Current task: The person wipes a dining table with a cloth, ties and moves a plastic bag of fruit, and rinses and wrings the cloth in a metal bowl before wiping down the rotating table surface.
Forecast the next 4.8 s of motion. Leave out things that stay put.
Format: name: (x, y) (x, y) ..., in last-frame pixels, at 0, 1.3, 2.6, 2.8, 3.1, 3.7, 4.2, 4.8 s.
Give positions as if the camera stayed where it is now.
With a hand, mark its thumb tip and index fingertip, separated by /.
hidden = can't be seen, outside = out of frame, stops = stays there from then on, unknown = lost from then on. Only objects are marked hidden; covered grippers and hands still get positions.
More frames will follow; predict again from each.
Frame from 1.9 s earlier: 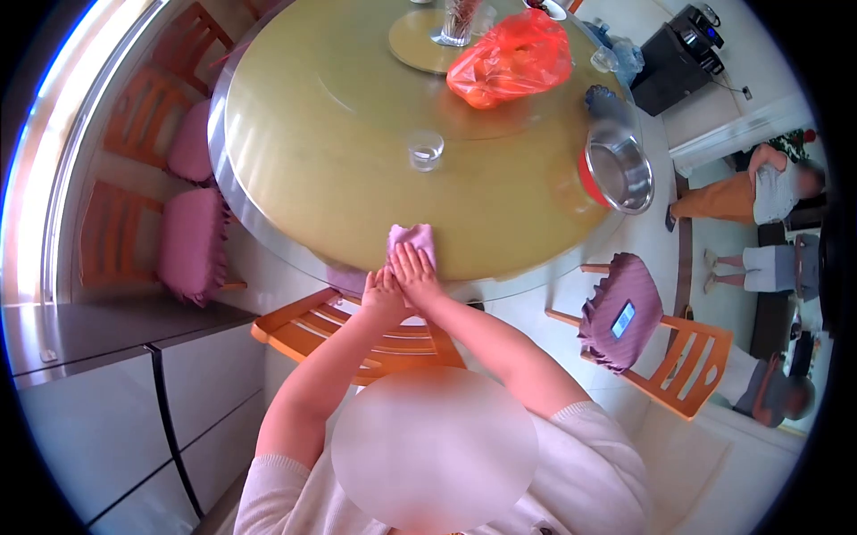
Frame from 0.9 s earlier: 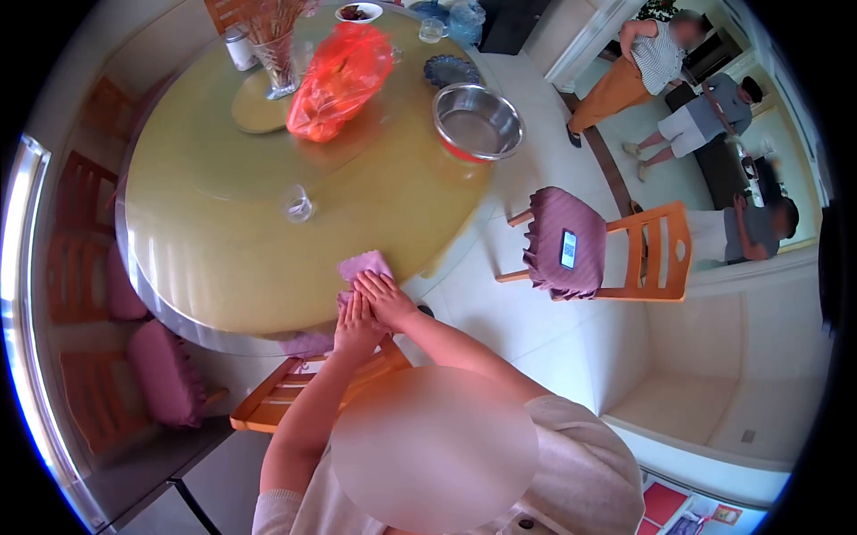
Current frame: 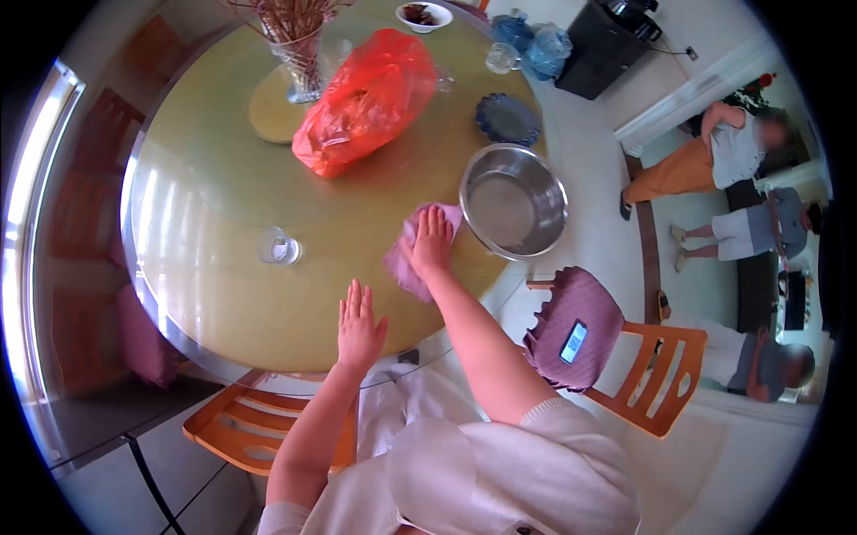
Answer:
pink cleaning cloth: (422, 249) (406, 248) (454, 293) (456, 278) (453, 278) (413, 314) (408, 307) (334, 268)
left hand: (384, 318)/(366, 287) (370, 334)/(359, 303) (418, 355)/(416, 323) (445, 342)/(449, 314) (437, 346)/(439, 316) (408, 380)/(398, 346) (405, 376)/(395, 342) (365, 333)/(342, 305)
right hand: (400, 243)/(425, 212) (385, 258)/(400, 226) (436, 299)/(457, 266) (444, 295)/(458, 261) (428, 295)/(452, 259) (395, 338)/(410, 297) (385, 327)/(405, 285) (319, 290)/(317, 250)

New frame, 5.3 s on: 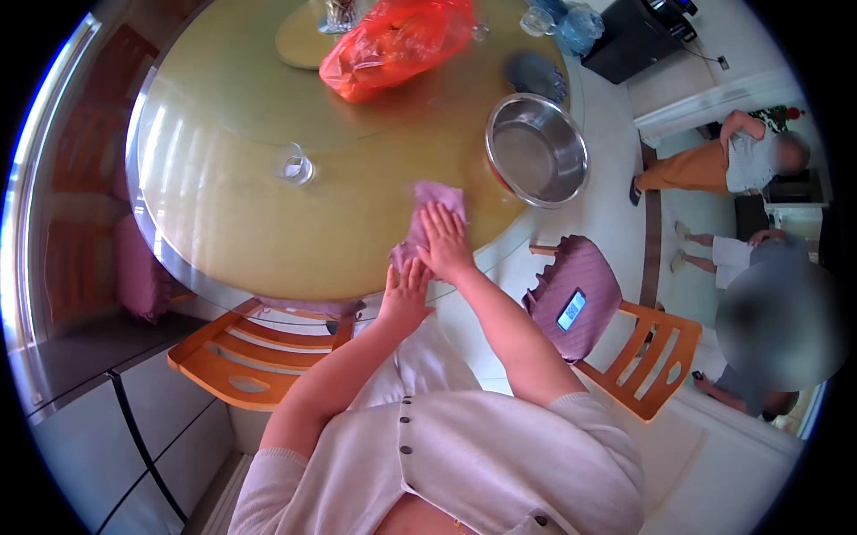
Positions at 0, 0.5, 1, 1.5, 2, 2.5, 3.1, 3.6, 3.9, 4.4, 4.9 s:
pink cleaning cloth: (431, 223) (409, 259) (302, 267) (406, 220) (454, 251) (370, 251) (343, 225) (367, 226) (372, 244) (368, 172) (385, 228)
left hand: (432, 309)/(424, 269) (390, 320)/(383, 296) (325, 298)/(311, 270) (349, 284)/(336, 255) (400, 295)/(402, 261) (378, 304)/(370, 271) (353, 274)/(338, 239) (374, 268)/(354, 231) (337, 264)/(321, 248) (323, 227)/(315, 219) (347, 272)/(344, 261)
right hand: (421, 246)/(426, 209) (389, 292)/(403, 251) (302, 304)/(288, 276) (392, 211)/(409, 176) (429, 270)/(453, 234) (356, 274)/(355, 241) (333, 241)/(328, 210) (355, 230)/(352, 201) (376, 192)/(376, 184) (441, 156)/(446, 150) (445, 254)/(448, 251)

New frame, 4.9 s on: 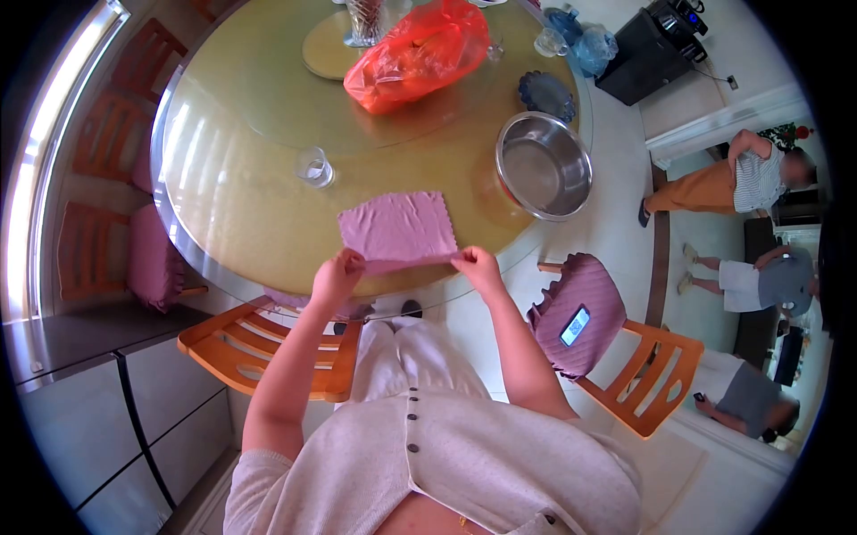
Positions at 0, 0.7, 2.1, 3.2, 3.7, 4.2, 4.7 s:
pink cleaning cloth: (398, 231) (395, 214) (402, 229) (385, 218) (394, 238) (391, 207) (411, 271)
left hand: (360, 271)/(357, 261) (393, 259)/(380, 215) (359, 236)/(361, 234) (376, 248)/(387, 226) (401, 261)/(392, 231) (395, 226)/(373, 199) (420, 306)/(410, 267)
right hand: (453, 260)/(455, 257) (393, 238)/(400, 202) (438, 224)/(445, 217) (409, 225)/(399, 213) (402, 252)/(429, 215) (392, 212)/(413, 175) (415, 291)/(436, 254)

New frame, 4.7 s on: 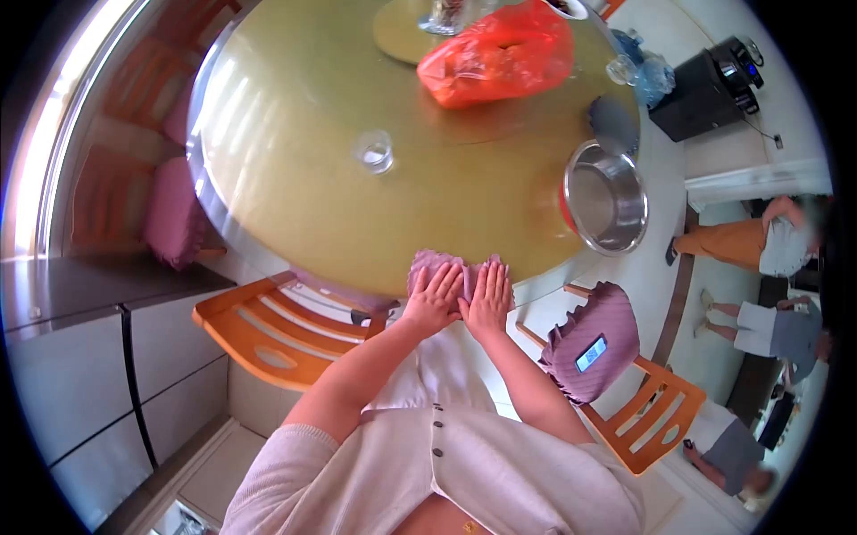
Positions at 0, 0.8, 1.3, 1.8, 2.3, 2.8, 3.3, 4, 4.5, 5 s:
pink cleaning cloth: (458, 278) (297, 244) (326, 265) (468, 258) (513, 230) (495, 215) (482, 174) (466, 253) (455, 276) (314, 266)
left hand: (461, 316)/(459, 275) (297, 283)/(289, 236) unknown
right hand: (458, 299)/(487, 266) (292, 264)/(302, 225) (323, 289)/(333, 252) (464, 282)/(481, 245) (514, 246)/(541, 216) (493, 237)/(505, 203) (491, 194)/(488, 175) (447, 265)/(483, 234) (447, 311)/(452, 274) (313, 300)/(305, 275)

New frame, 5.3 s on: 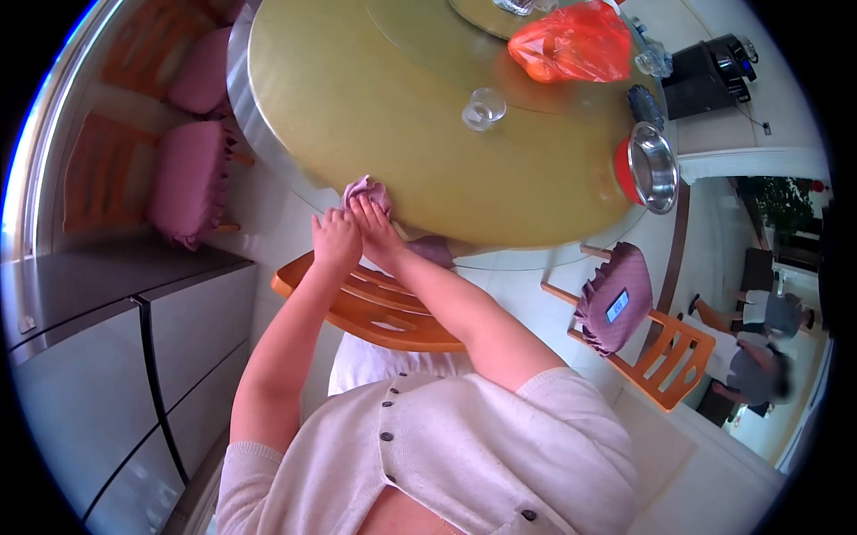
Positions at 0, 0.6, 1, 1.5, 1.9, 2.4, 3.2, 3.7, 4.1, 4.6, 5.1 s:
pink cleaning cloth: (367, 201) (433, 200) (525, 218) (544, 213) (584, 158) (589, 200) (575, 181) (548, 160) (585, 170) (586, 157) (582, 155)
left hand: (355, 233)/(350, 215) (435, 250)/(438, 210) (430, 233)/(429, 198) (516, 239)/(517, 206) (576, 213)/(572, 181) (605, 229)/(593, 196) (598, 233)/(583, 196) (574, 212)/(556, 175) (599, 184)/(580, 158) (591, 165)/(583, 138) (566, 154)/(544, 140)
right hand: (360, 231)/(353, 208) (419, 238)/(420, 202) (521, 216)/(535, 194) (536, 212)/(549, 189) (571, 154)/(583, 136) (574, 214)/(576, 187) (568, 213)/(567, 186) (542, 195)/(536, 167) (573, 178)/(570, 155) (630, 204)/(620, 190) (615, 187)/(608, 172)

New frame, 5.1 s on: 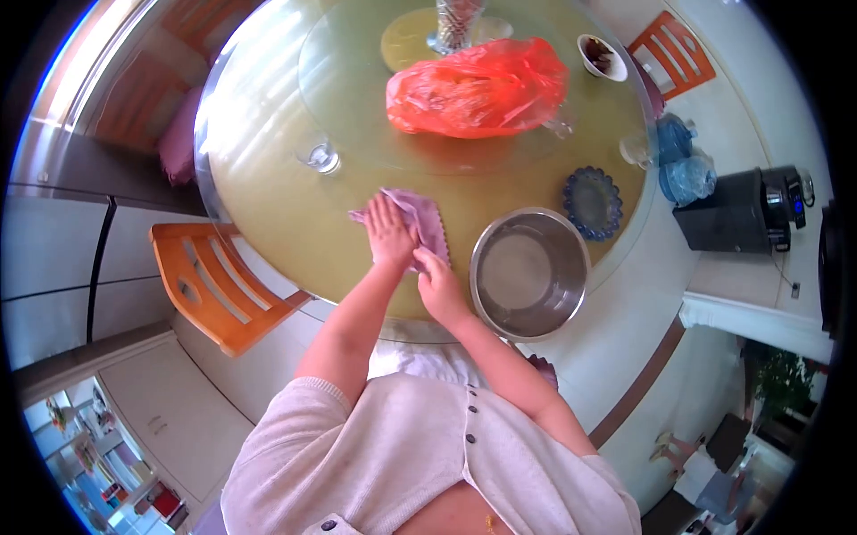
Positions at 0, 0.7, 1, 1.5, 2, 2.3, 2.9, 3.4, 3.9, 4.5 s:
pink cleaning cloth: (407, 225) (345, 206) (368, 218) (346, 238) (348, 187) (323, 198) (361, 230) (330, 197) (412, 205) (418, 222)
small clear plastic cup: (319, 154) (319, 154) (319, 154) (319, 155) (278, 167) (276, 170) (260, 170) (280, 213) (298, 223) (332, 229)
left hand: (408, 220)/(377, 196) (348, 209)/(322, 180) (348, 248)/(349, 217) (324, 164)/(295, 141) (285, 172)/(263, 152) (282, 173)/(260, 154) (269, 172)/(247, 156) (287, 220)/(267, 194) (306, 233)/(285, 203) (337, 245)/(318, 208)
right hand: (421, 274)/(418, 253) (349, 227)/(356, 189) (352, 238)/(384, 207) (339, 259)/(341, 219) (323, 182)/(362, 147) (309, 217)/(316, 183) (342, 239)/(352, 210) (322, 219)/(323, 190) (390, 200)/(411, 177) (397, 223)/(418, 199)

